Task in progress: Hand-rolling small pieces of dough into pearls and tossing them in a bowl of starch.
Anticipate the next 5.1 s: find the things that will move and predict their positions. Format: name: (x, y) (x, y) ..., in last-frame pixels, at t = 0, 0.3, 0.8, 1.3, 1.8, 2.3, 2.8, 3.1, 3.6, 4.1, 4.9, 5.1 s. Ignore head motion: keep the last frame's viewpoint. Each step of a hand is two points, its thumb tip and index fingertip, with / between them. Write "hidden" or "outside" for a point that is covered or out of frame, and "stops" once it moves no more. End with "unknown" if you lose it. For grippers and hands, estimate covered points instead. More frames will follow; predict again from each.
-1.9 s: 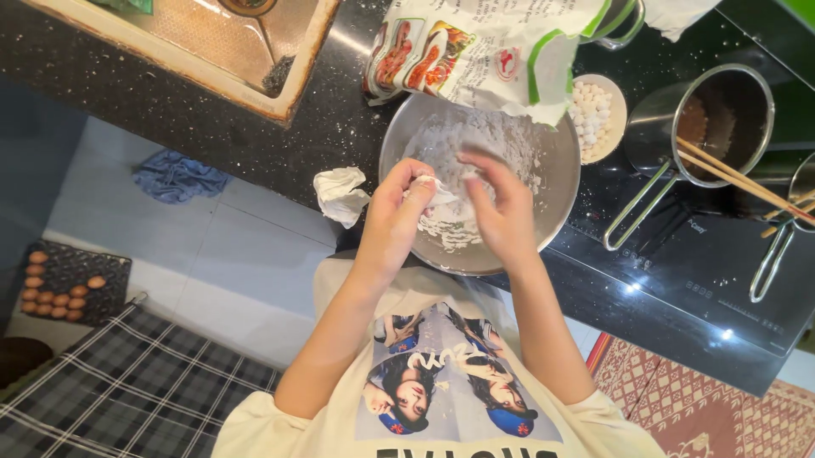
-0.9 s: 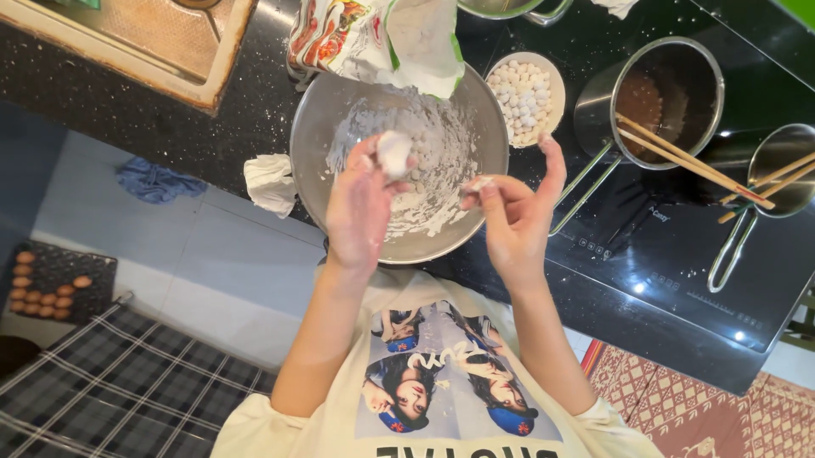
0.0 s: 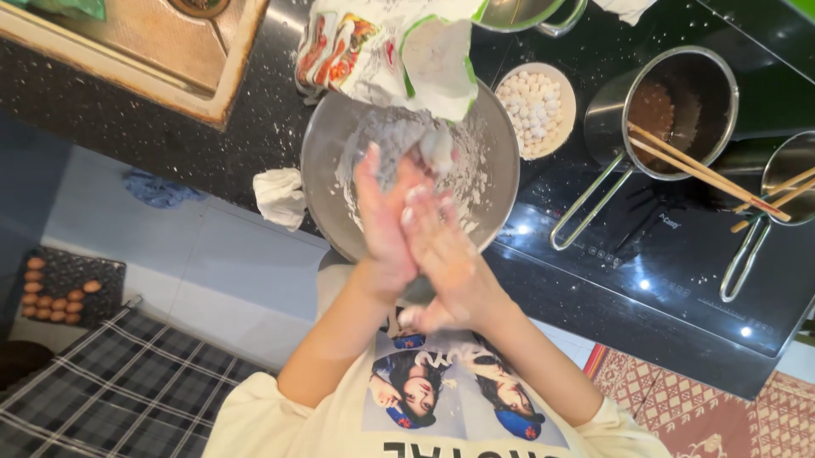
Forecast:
lump of white dough: (439, 150) (443, 152) (445, 150) (452, 188) (469, 231) (440, 230) (391, 183) (417, 175) (465, 206) (484, 161) (480, 187) (471, 197)
left hand: (366, 156)/(434, 137) (367, 143)/(440, 137) (369, 130)/(446, 137) (421, 175)/(457, 170) (461, 223)/(472, 223) (424, 221)/(428, 221) (338, 203)/(388, 172) (346, 183)/(416, 167) (386, 170)/(461, 195) (397, 137)/(478, 148) (484, 216)/(479, 175) (477, 211)/(468, 181)
right hand: (393, 317)/(412, 208) (398, 312)/(430, 207) (410, 315)/(407, 259) (492, 213)/(503, 177) (487, 210)/(482, 212) (468, 217)/(469, 210) (459, 264)/(445, 220) (386, 307)/(390, 239) (380, 336)/(387, 258) (406, 299)/(422, 222) (492, 208)/(503, 196) (491, 217)/(505, 206)

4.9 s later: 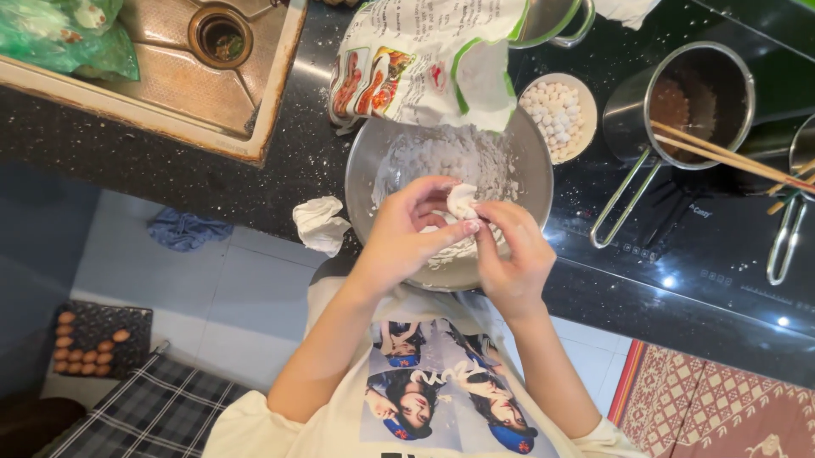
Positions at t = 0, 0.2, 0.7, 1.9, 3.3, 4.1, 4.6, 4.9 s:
lump of white dough: (462, 201) (454, 211) (474, 155) (472, 172) (450, 195) (485, 202) (422, 162) (389, 223)
left hand: (468, 230)/(462, 189) (460, 224)/(451, 196) (381, 171)/(454, 152) (393, 176)/(474, 167) (459, 206)/(448, 179) (414, 190)/(457, 190) (425, 221)/(426, 157) (520, 227)/(459, 164)
right hand: (477, 221)/(485, 209) (476, 230)/(488, 218) (445, 278)/(456, 230) (423, 361)/(404, 285) (492, 237)/(505, 229) (438, 251)/(445, 230) (529, 254)/(494, 158) (505, 250)/(454, 169)

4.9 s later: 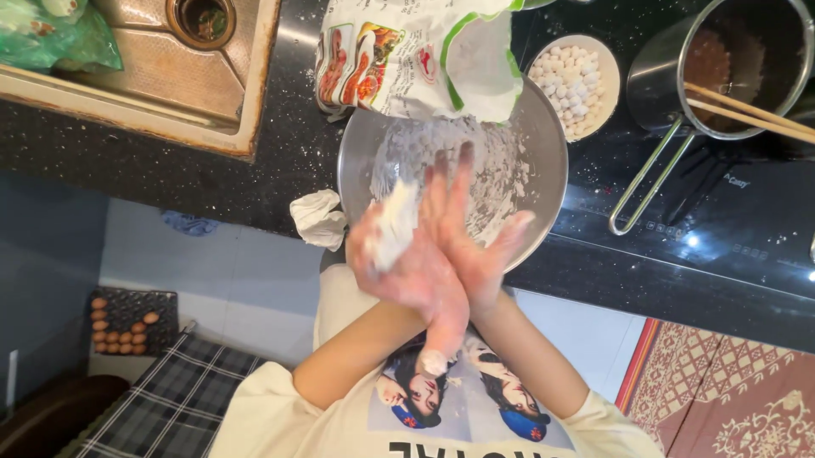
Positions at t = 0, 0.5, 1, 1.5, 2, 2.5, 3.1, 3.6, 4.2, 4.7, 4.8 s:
lump of white dough: (396, 223) (415, 220) (465, 192) (347, 129) (458, 161) (500, 194) (452, 156) (448, 202) (443, 173) (421, 192) (442, 190)
left hand: (535, 222)/(467, 157) (419, 310)/(368, 222) (443, 185)/(454, 166) (320, 147)/(334, 120) (388, 164)/(445, 152) (419, 169)/(482, 179) (387, 154)/(446, 149) (457, 212)/(444, 185) (362, 203)/(421, 164) (352, 213)/(418, 185) (361, 217)/(425, 188)
right hand: (523, 256)/(463, 164) (569, 256)/(519, 145) (463, 225)/(485, 178) (593, 237)/(549, 206) (415, 296)/(425, 230) (412, 333)/(430, 231) (465, 278)/(482, 222) (473, 215)/(478, 199) (440, 272)/(437, 252) (435, 365)/(404, 268) (431, 369)/(403, 260)

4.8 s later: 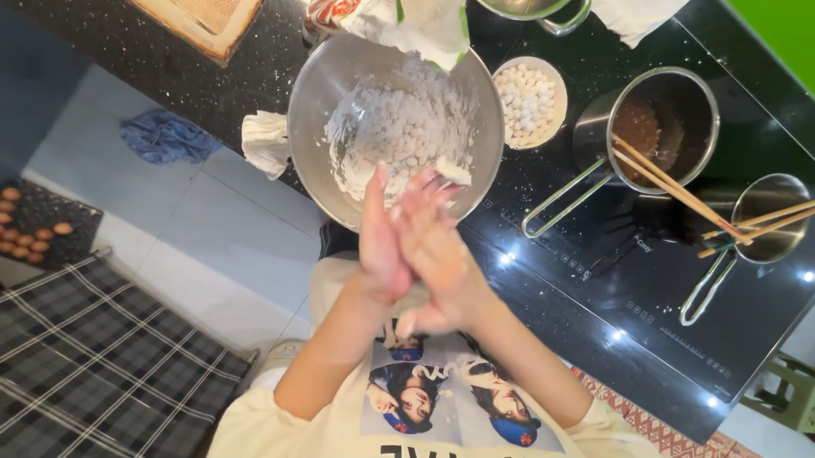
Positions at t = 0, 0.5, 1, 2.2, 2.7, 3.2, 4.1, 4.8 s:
lump of white dough: (452, 172) (449, 142) (470, 142) (468, 179) (478, 174) (504, 185) (504, 196) (527, 184)
left hand: (364, 173)/(434, 166) (367, 141)/(446, 140) (432, 153)/(459, 135) (389, 173)/(454, 173) (411, 159)/(472, 173) (442, 165)/(493, 173) (504, 205)/(494, 181) (473, 176)/(515, 180)
right hand: (396, 341)/(394, 228) (426, 325)/(426, 237) (477, 212)/(550, 168) (405, 281)/(411, 216) (425, 327)/(426, 245) (424, 318)/(454, 237) (534, 224)/(540, 218) (483, 269)/(483, 254)

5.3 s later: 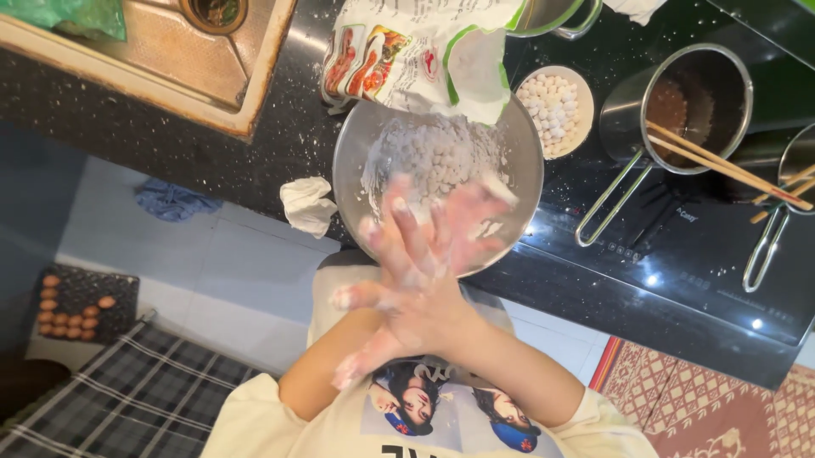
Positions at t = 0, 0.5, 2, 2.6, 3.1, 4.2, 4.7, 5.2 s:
lump of white dough: (499, 191) (376, 179) (399, 150) (498, 203) (320, 136) (422, 187) (410, 142) (409, 152)
small dough pearl: hidden hidden hidden hidden hidden (493, 213) (403, 249) hidden
left hand: (403, 221)/(458, 191) (358, 190)/(348, 158) (314, 188)/(382, 149) (410, 196)/(475, 184) (376, 222)/(337, 149) (425, 193)/(414, 176) (344, 172)/(406, 140) (410, 193)/(481, 180)
right hand: (355, 329)/(394, 226) (496, 324)/(485, 166) (376, 337)/(379, 213) (400, 242)/(449, 158) (524, 307)/(476, 179) (503, 208)/(502, 202) (423, 312)/(411, 246) (406, 218)/(463, 152)

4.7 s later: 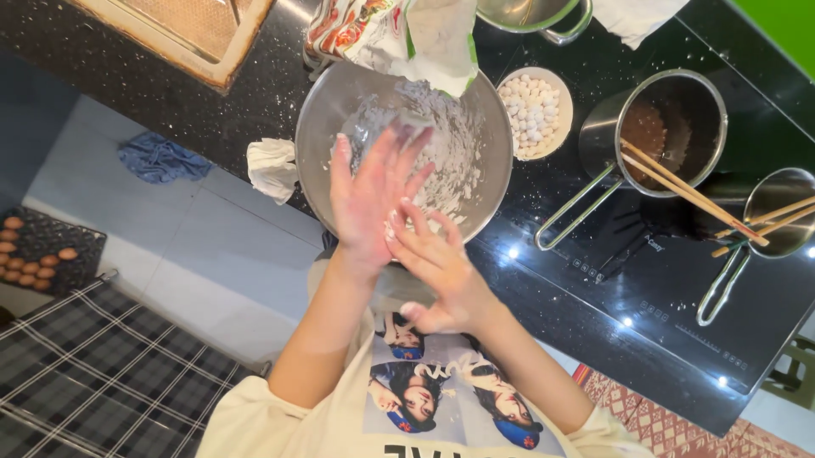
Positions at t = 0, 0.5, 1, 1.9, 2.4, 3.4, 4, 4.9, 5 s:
lump of white dough: (413, 123) (412, 133) (411, 144) (453, 195) (342, 131) (453, 161) (516, 223) (449, 133) (435, 118)
small dough pearl: hidden hidden hidden hidden (483, 204) (454, 228) (463, 237) (481, 255) hidden
left hand: (341, 143)/(409, 122) (405, 177)/(477, 175) (402, 225)/(379, 135) (437, 205)/(441, 183) (332, 161)/(349, 130) (384, 159)/(450, 159) (444, 215)/(485, 189) (482, 242)/(420, 139) (450, 210)/(423, 127)
right hand: (400, 298)/(397, 230) (398, 200)/(468, 139) (444, 262)/(477, 159) (456, 216)/(490, 184) (479, 209)/(482, 194) (456, 230)/(465, 221) (407, 252)/(438, 191) (542, 263)/(525, 155) (536, 259)/(527, 158)

